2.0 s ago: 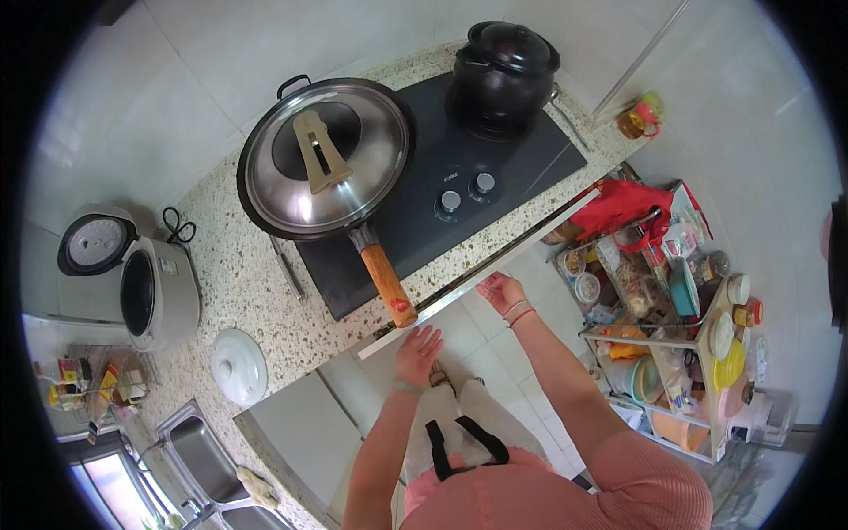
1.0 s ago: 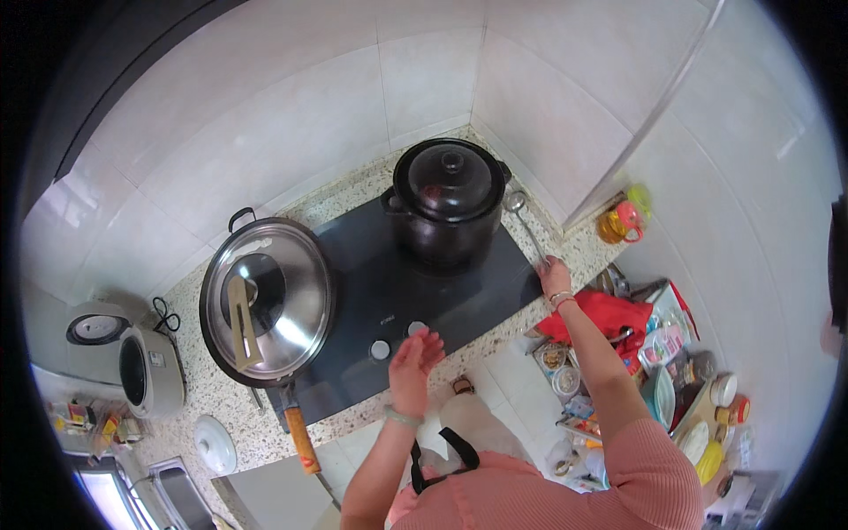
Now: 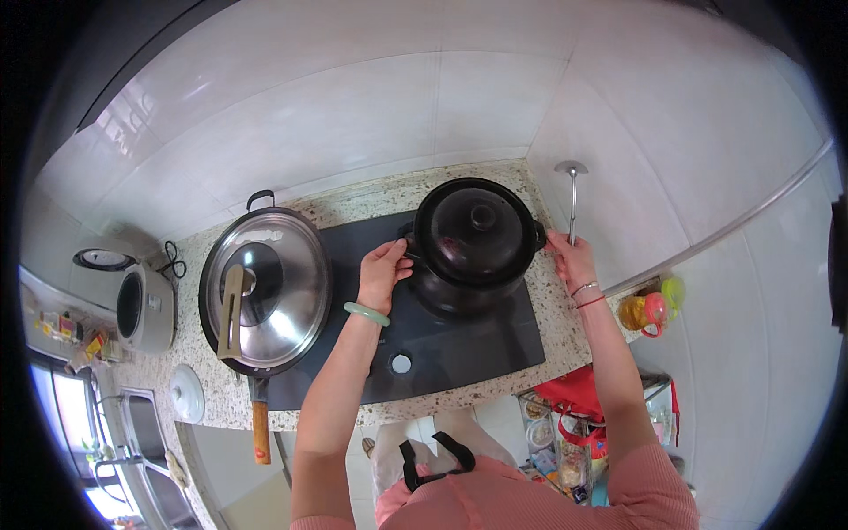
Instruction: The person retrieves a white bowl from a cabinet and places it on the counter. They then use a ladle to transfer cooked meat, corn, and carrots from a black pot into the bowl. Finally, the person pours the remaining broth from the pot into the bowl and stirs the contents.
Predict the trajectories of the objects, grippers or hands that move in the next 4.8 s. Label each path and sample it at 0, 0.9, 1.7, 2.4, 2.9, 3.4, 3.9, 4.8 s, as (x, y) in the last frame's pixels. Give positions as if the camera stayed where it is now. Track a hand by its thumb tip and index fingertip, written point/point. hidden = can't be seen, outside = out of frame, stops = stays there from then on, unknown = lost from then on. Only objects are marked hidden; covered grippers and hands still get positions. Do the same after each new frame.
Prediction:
black clay pot: (472, 254) (471, 254) (383, 398) outside outside stops
black pot lid: (476, 229) (477, 232) (366, 399) outside stops
steel ladle: (572, 203) (549, 197) (503, 255) (170, 517) outside outside stops
left hand: (402, 240)/(409, 243) (405, 236)/(413, 248) (286, 414)/(305, 410) outside outside outside outside outside
right hand: (551, 229)/(550, 243) (543, 226)/(549, 240) (527, 305)/(543, 324) (211, 523)/(222, 527) outside outside stops

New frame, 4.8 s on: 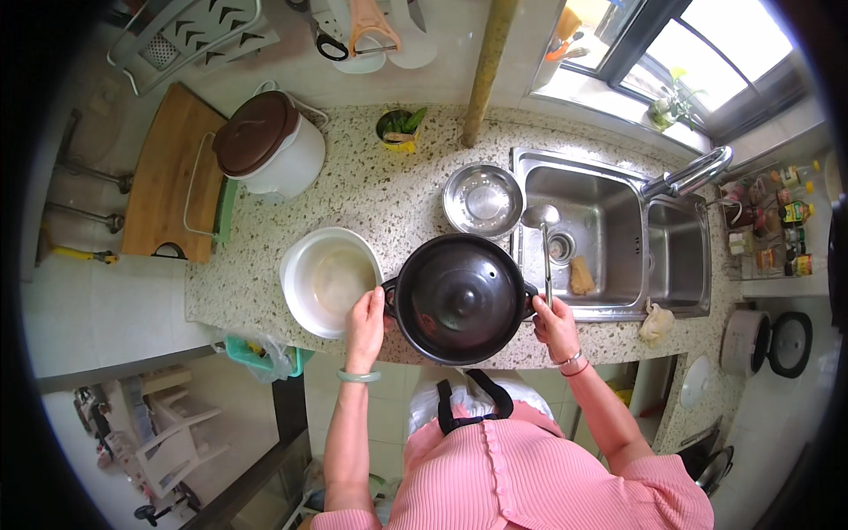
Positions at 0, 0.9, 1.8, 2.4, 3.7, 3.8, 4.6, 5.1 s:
steel ladle: (546, 252) (437, 199) (396, 213) (411, 221) stops
shallow steel dish: (482, 200) (482, 200) (482, 200) (484, 206) (645, 179) (649, 181) (615, 228) (657, 416)
left hand: (377, 287)/(386, 299) (339, 282)/(344, 272) (387, 181)/(397, 180) (458, 198)/(456, 193) (596, 162)/(631, 140) (599, 162)/(634, 140) (580, 200)/(580, 211) (630, 382)/(628, 380)
right hand: (536, 298)/(528, 305) (493, 217)/(486, 203) (421, 224)/(416, 222) (517, 215)/(526, 219) (663, 200)/(677, 189) (667, 201)/(681, 189) (644, 240)/(631, 240) (664, 431)/(663, 414)

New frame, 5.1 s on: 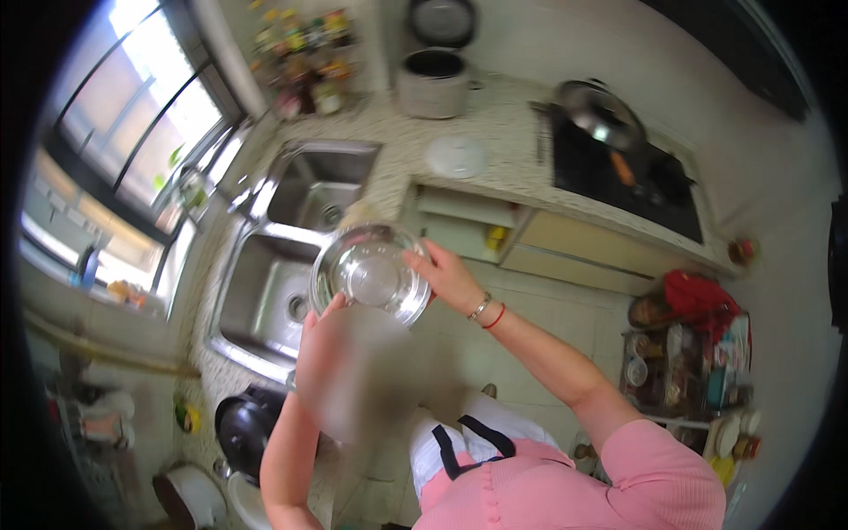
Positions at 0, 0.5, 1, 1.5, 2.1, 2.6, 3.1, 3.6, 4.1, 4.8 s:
shallow steel dish: (372, 276) (599, 265) (618, 263) (624, 262) (630, 267) (629, 280) (648, 275) (678, 275) (676, 271) (668, 269)
dish rack drawer: (583, 245) (583, 245) (583, 245) (587, 248) (613, 263) (615, 275) (625, 268) stops
left hand: (337, 307)/(348, 301) (549, 295)/(558, 278) (589, 274)/(585, 269) (596, 274)/(593, 270) (605, 278)/(600, 276) (604, 291)/(599, 289) (618, 284)/(611, 284) (626, 277)/(620, 278) (628, 282)/(621, 284) (629, 286)/(624, 288)
right hand: (407, 255)/(403, 246) (631, 257)/(606, 259) (626, 253)/(623, 246) (620, 246)/(621, 234) (632, 284)/(627, 279) (640, 300)/(630, 299) (656, 294)/(651, 285) (690, 293)/(685, 290) (681, 279)/(685, 271) (674, 273)/(683, 263)

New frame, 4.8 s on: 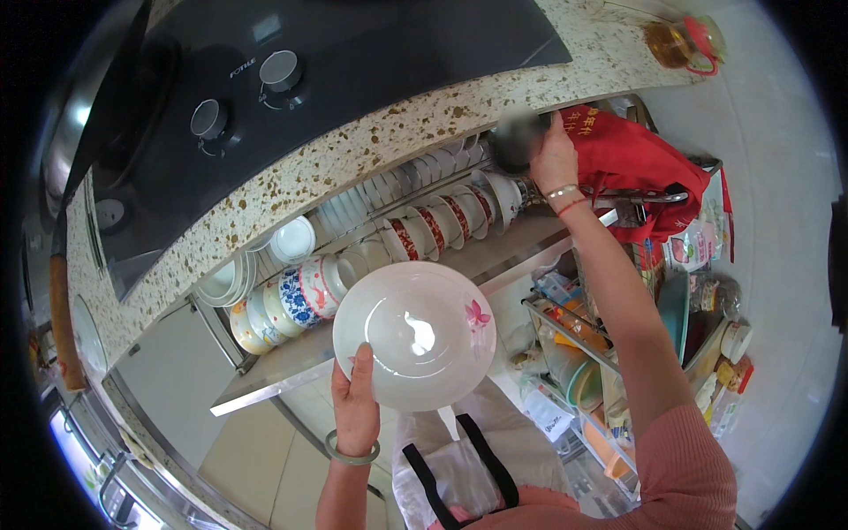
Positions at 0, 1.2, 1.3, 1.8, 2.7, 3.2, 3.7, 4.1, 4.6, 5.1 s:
shallow steel dish: (517, 143) (411, 184) (409, 184) (390, 174) stops
white plate with pink flowers: (415, 335) (400, 354) (404, 360) (408, 373) (394, 319) (436, 307) (533, 237) (466, 177) (451, 159) (447, 158)
white plate with red flowers: hidden hidden hidden hidden hidden (399, 301) (386, 306) (391, 319) (411, 313) (411, 315)
left hand: (361, 350)/(367, 332) (347, 376)/(360, 358) (352, 382)/(364, 364) (360, 391)/(369, 373) (330, 350)/(346, 323) (330, 314)/(363, 293) (337, 320)/(343, 296) (339, 334)/(342, 311) (358, 330)/(365, 308) (362, 334)/(363, 309)
right hand: (537, 140)/(555, 108) (428, 163)/(439, 159) (424, 163)/(435, 163) (400, 172)/(405, 151) (449, 307)/(437, 275) (537, 329)/(508, 283) (601, 255)/(593, 227) (503, 166)/(497, 144) (457, 146)/(460, 146) (456, 148)/(469, 143)

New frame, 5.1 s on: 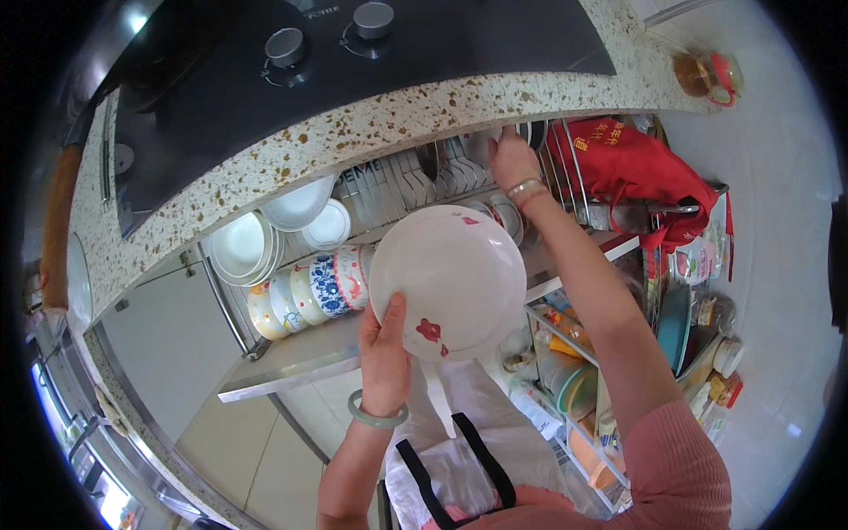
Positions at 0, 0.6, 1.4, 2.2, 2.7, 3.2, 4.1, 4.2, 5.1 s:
white plate with red flowers: (448, 284) (392, 304) (115, 496) (105, 452) (360, 314) (481, 166) (464, 149) stops
left hand: (397, 298)/(395, 276) (328, 337)/(349, 309) outside/(166, 514) (151, 509)/(145, 485) (298, 408)/(312, 370) (430, 345)/(447, 328) (479, 290)/(484, 267) (479, 291)/(483, 268) (454, 321)/(465, 294)
right hand: (492, 138)/(503, 136) (461, 316)/(443, 280) unknown

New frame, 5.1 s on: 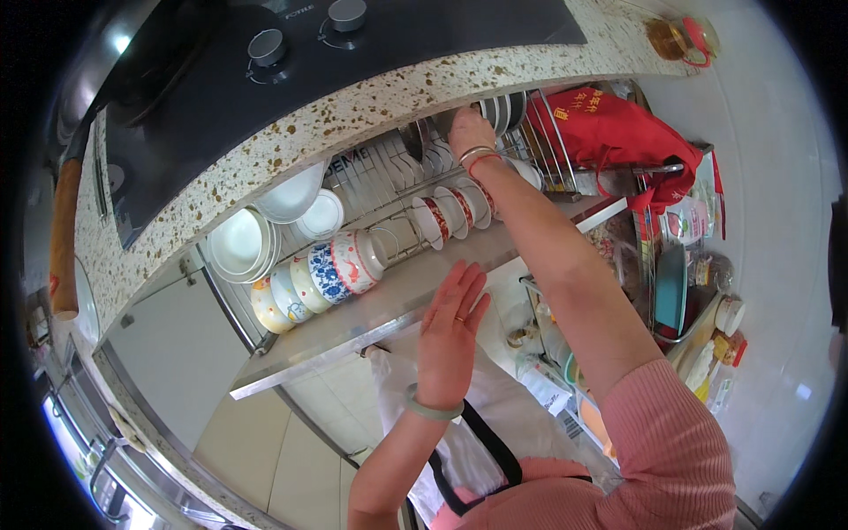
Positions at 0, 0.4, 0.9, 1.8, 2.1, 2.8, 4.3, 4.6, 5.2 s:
black pot lid: outside outside outside outside outside outside outside outside (204, 510)
dish rack drawer: (398, 241) (398, 241) (402, 241) (355, 181) (301, 184) (301, 184) hidden hidden hidden
left hand: (454, 290)/(463, 264) (416, 324)/(430, 296) (368, 349)/(371, 333) (289, 247)/(291, 234) (289, 263)/(288, 244) (246, 486)/(244, 468) outside outside outside
right hand: (461, 116)/(464, 111) (473, 134)/(474, 126) (457, 301)/(440, 307) (410, 190)/(397, 172) (399, 160)/(389, 139) (321, 201)/(315, 193) outside outside (202, 512)/(197, 516)

